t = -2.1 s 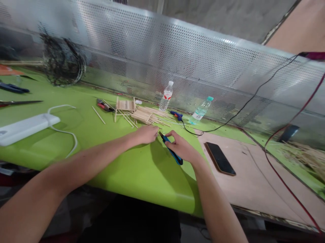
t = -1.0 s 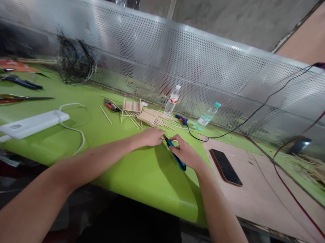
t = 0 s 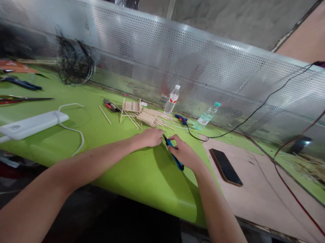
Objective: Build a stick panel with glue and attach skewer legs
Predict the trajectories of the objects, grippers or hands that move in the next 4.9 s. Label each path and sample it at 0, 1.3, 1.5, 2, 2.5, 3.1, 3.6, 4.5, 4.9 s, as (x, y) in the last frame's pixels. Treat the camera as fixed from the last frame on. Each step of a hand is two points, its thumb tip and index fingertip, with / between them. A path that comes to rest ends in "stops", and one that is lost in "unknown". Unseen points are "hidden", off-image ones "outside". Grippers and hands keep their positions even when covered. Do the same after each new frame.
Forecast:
wooden skewer being cut to length: (162, 138) (164, 137) (164, 138) (164, 138) (164, 138) (166, 140) (166, 139) (166, 137) (169, 138)

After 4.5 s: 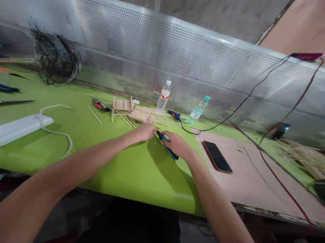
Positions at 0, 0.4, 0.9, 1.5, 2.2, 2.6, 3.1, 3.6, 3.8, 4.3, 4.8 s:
wooden skewer being cut to length: (159, 134) (163, 134) (157, 134) (152, 130) stops
left hand: (155, 133)/(153, 137) (155, 133)/(153, 137) (154, 132)/(153, 136) (145, 132)/(151, 132) (143, 133)/(149, 133) (144, 132)/(149, 133) (142, 131)/(148, 133) (144, 132)/(148, 134) (144, 132)/(148, 133) (144, 131)/(148, 133) (146, 134)/(150, 133)
right hand: (165, 141)/(161, 137) (165, 143)/(161, 138) (164, 141)/(160, 134) (160, 139)/(158, 131) stops

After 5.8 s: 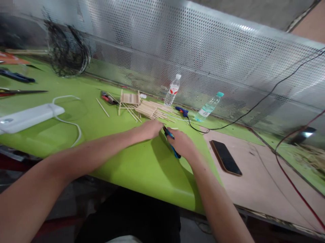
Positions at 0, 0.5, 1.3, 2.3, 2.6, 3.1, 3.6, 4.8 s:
left hand: (157, 130)/(158, 132) (158, 129)/(158, 132) (158, 131)/(157, 133) (163, 128)/(166, 126) (161, 127)/(165, 128) stops

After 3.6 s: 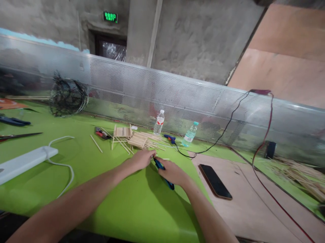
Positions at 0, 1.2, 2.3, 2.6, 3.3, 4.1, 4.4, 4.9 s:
left hand: (152, 156)/(155, 158) (152, 156)/(155, 158) (151, 159)/(150, 162) (150, 160)/(149, 164) (150, 165)/(151, 165) (149, 162)/(150, 164) (150, 163)/(151, 165) (152, 160)/(150, 161)
right hand: (161, 170)/(154, 159) (161, 170)/(154, 159) (161, 166)/(156, 157) (161, 167)/(158, 166) (160, 166)/(157, 164) (159, 167)/(157, 161) (160, 169)/(157, 164) (161, 165)/(161, 165)

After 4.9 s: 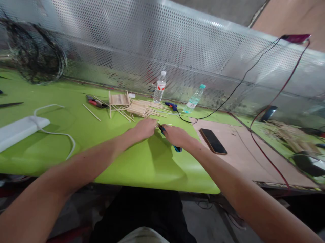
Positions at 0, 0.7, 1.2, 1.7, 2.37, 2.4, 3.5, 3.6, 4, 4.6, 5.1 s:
blue utility knife: (169, 137) (165, 139) (166, 136) (167, 140) (167, 142) (168, 142) (179, 124) (179, 126) (169, 128) (165, 132) (165, 132)
right hand: (165, 131)/(164, 131) (164, 134)/(161, 129) (163, 131)/(161, 128) (165, 133)/(163, 131) (165, 135)/(164, 134) (165, 135)/(164, 134) (179, 118)/(181, 111) (176, 122)/(180, 114) (171, 132)/(169, 121) (167, 134)/(162, 127) (166, 134)/(161, 128)

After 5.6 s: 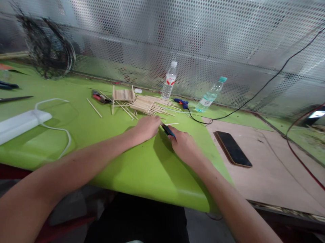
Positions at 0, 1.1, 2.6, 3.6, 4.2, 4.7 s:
blue utility knife: (170, 134) (165, 131) (166, 134) (186, 117) (182, 127) (186, 125)
stick panel with skewer legs: (123, 95) (123, 95) (123, 95) (123, 95) (124, 97) (144, 107)
left hand: (156, 126)/(157, 124) (153, 126)/(157, 125) (158, 125)/(158, 125) (142, 98)/(143, 101) (116, 96)/(116, 93) (129, 91)/(124, 90)
right hand: (171, 136)/(166, 128) (170, 139)/(167, 126) (169, 139)/(169, 127) (184, 123)/(187, 110) (186, 129)/(183, 121) (193, 130)/(190, 121)

